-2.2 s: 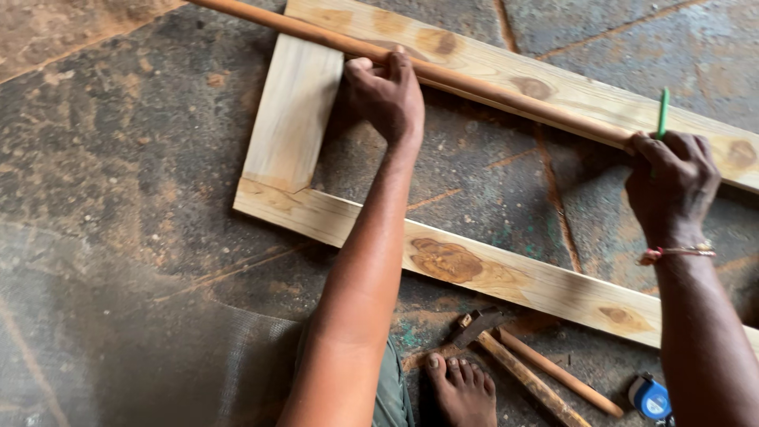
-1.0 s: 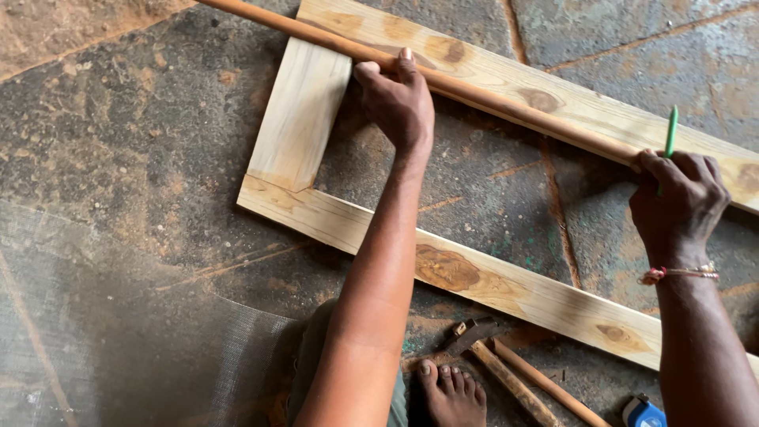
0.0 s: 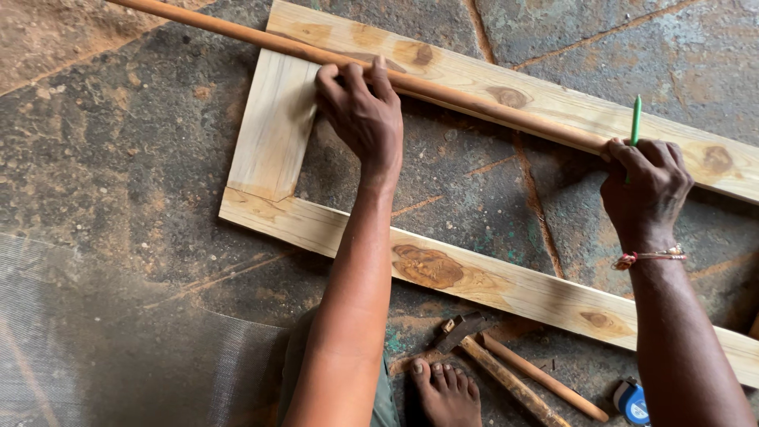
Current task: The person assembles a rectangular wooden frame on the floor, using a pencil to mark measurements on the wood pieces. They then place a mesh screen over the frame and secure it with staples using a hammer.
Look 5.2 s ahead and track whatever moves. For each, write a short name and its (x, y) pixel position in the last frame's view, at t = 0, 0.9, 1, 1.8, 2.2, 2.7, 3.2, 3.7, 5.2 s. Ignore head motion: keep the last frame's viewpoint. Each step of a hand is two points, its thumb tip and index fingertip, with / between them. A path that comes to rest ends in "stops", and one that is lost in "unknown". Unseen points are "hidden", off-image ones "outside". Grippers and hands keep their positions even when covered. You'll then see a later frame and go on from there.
long wooden beading strip: (409, 84) (406, 71) (403, 72) (398, 71) (405, 76) (396, 72) (407, 80) (418, 96) (432, 99)
green pencil: (636, 128) (622, 55) outside (360, 21) (465, 39) (323, 5) (459, 38) (616, 116) (664, 140)
left hand: (384, 57)/(362, 74) (438, 81)/(351, 53) (435, 82)/(348, 56) (440, 90)/(349, 54) (444, 88)/(354, 61) (442, 89)/(351, 58) (450, 95)/(357, 65) (454, 108)/(360, 74) (459, 112)/(367, 74)
right hand: (622, 160)/(608, 157) (590, 56)/(582, 43) (471, 1)/(465, 0) (356, 22)/(351, 25) (452, 41)/(451, 47) (319, 22)/(334, 13) (441, 54)/(442, 47) (598, 122)/(594, 117) (622, 173)/(628, 163)

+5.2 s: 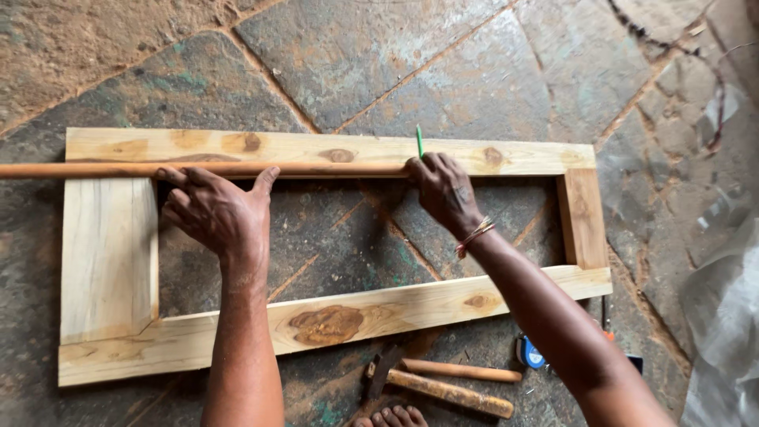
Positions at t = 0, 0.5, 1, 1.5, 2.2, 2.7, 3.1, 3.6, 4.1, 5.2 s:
long wooden beading strip: (249, 170) (271, 158) (269, 168) (191, 160) (130, 162) (122, 168) (126, 171) (129, 172) (138, 177) (129, 168)
green pencil: (420, 145) (565, 142) (602, 184) (501, 181) (426, 145) (417, 153) (416, 154) (415, 156) (416, 157) (276, 93)
left hand: (277, 172)/(175, 167) (295, 178)/(272, 149) (288, 181)/(278, 161) (136, 186)/(124, 153) (111, 155)/(64, 176) (103, 159)/(83, 177) (105, 163)/(83, 180) (106, 166)/(83, 182) (149, 170)/(119, 170) (318, 194)/(290, 164)
right hand: (410, 174)/(410, 166) (547, 158)/(552, 163) (541, 194)/(583, 183) (446, 201)/(487, 179) (418, 166)/(414, 163) (416, 178)/(413, 170) (414, 175)/(414, 172) (414, 177)/(410, 172) (413, 177)/(410, 171) (260, 99)/(243, 97)

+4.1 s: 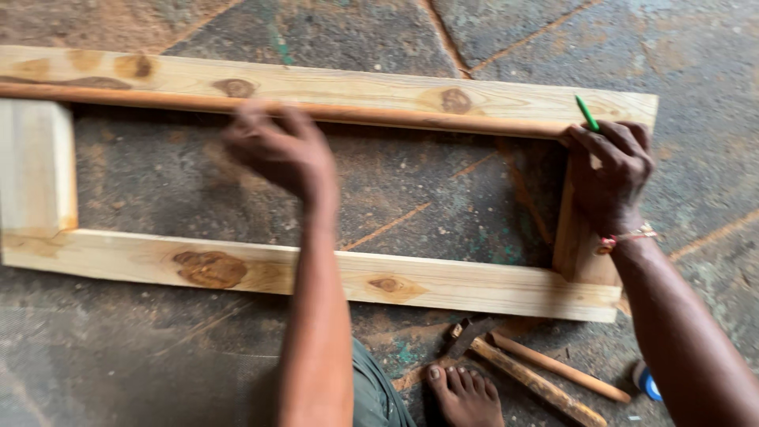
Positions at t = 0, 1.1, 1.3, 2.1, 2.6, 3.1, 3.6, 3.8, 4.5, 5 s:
long wooden beading strip: (285, 110) (274, 104) (274, 101) (302, 107) (312, 106) (317, 110) (320, 112) (326, 114) stops
green pencil: (588, 117) (404, 31) (343, 63) (572, 77) (674, 86) (712, 101) (657, 118) (654, 122) (651, 126) (654, 129)
left hand: (287, 108)/(264, 107) (441, 150)/(417, 112) (442, 149)/(420, 121) (453, 141)/(431, 110) (445, 136)/(433, 109) (446, 139)/(433, 114) (436, 129)/(438, 114) (435, 125)/(440, 114) (434, 126)/(444, 111) (438, 126)/(446, 111)
right hand: (575, 143)/(573, 135) (384, 39)/(369, 36) (329, 68)/(328, 67) (551, 84)/(546, 83) (652, 89)/(646, 95) (691, 96)/(685, 105) (617, 135)/(624, 126) stops

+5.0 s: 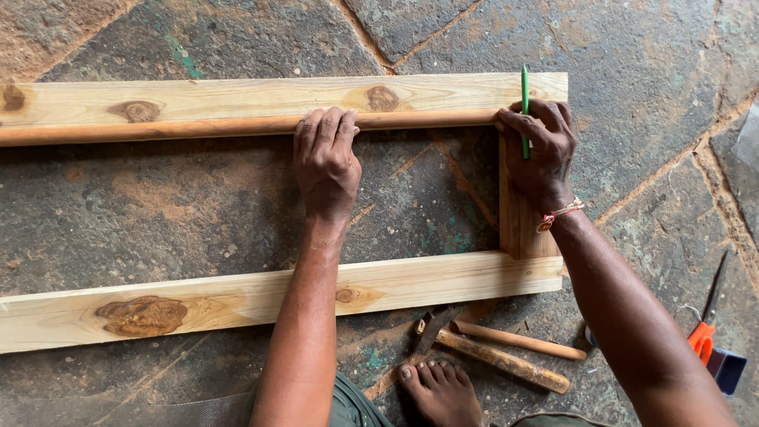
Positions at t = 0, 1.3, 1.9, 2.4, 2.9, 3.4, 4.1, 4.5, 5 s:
long wooden beading strip: (225, 127) (202, 132) (209, 133) (205, 130) (218, 132) (266, 347) outside outside outside
green pencil: (525, 111) (545, 88) (560, 75) (554, 102) (515, 123) (543, 214) outside outside outside
left hand: (345, 127)/(350, 111) (342, 123)/(351, 106) (342, 120)/(351, 103) (343, 116)/(353, 102) (354, 142)/(341, 118) (363, 207)/(366, 183) outside outside outside
right hand: (500, 122)/(501, 113) (528, 79)/(520, 87) (541, 67)/(537, 78) (531, 96)/(529, 90) (493, 143)/(500, 121) (508, 221)/(520, 211) outside outside outside

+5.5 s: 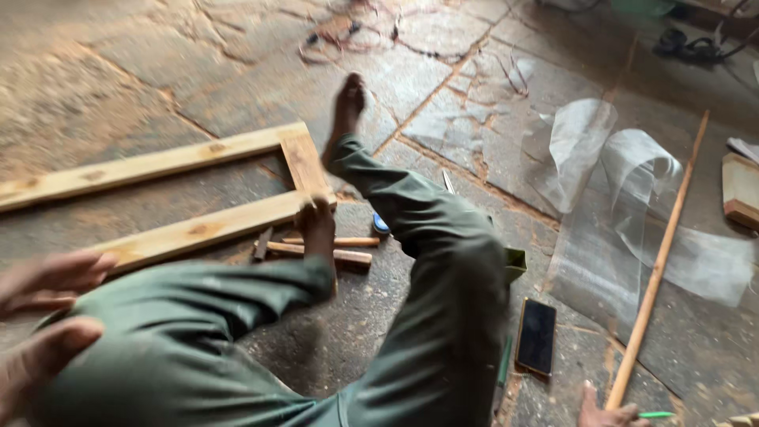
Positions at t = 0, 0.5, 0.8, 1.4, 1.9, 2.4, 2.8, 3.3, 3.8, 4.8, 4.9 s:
long wooden beading strip: (662, 255) (646, 310) stops
green pencil: (652, 415) (488, 314) (448, 306) (448, 306) (448, 306) (448, 306) (448, 306) (448, 306) hidden hidden hidden
hammer with wooden handle: (311, 251) (311, 251) (311, 251) (311, 251) (311, 251) (311, 251) (311, 251) (367, 230) (393, 223) (362, 251) (343, 263)
short wooden beading offcut: (338, 241) (338, 241) (338, 241) (338, 241) (338, 241) (338, 241) (338, 241) (388, 228) (406, 222) (416, 229) (416, 229)
left hand: (100, 322)/(87, 253) (213, 346)/(169, 363) (238, 351)/(208, 378) (249, 313)/(232, 329) (265, 182)/(258, 195) (173, 276)/(180, 282) (123, 328)/(138, 324) (108, 344)/(136, 327) (100, 334)/(138, 315) (189, 255)/(145, 254) (226, 231)/(182, 221)
right hand: (584, 379)/(627, 404) (451, 323)/(478, 302) (396, 375)/(420, 389) (443, 365)/(454, 375) (450, 275)/(459, 271) (361, 267)/(364, 249) (361, 245)/(360, 231) (397, 235)/(395, 230) (425, 223)/(425, 221) (409, 263)/(393, 256) (387, 277)/(374, 268)

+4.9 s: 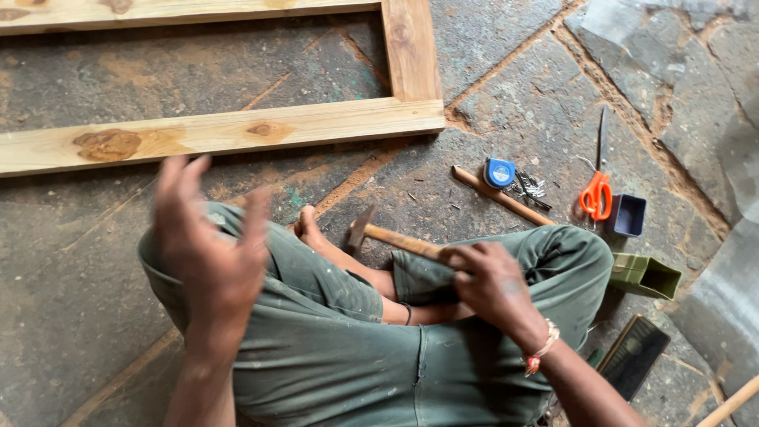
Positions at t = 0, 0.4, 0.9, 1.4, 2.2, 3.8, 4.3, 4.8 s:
hammer with wooden handle: (409, 244) (414, 266) stops
left hand: (267, 195)/(203, 167) (378, 152)/(348, 117) (370, 170)/(343, 146) (372, 175)/(346, 147) (373, 178)/(350, 152) unknown
right hand: (458, 271)/(444, 255) (407, 236)/(414, 188) (473, 236)/(466, 231) (480, 229)/(470, 208) (443, 221)/(452, 190) (756, 212)/outside outside outside

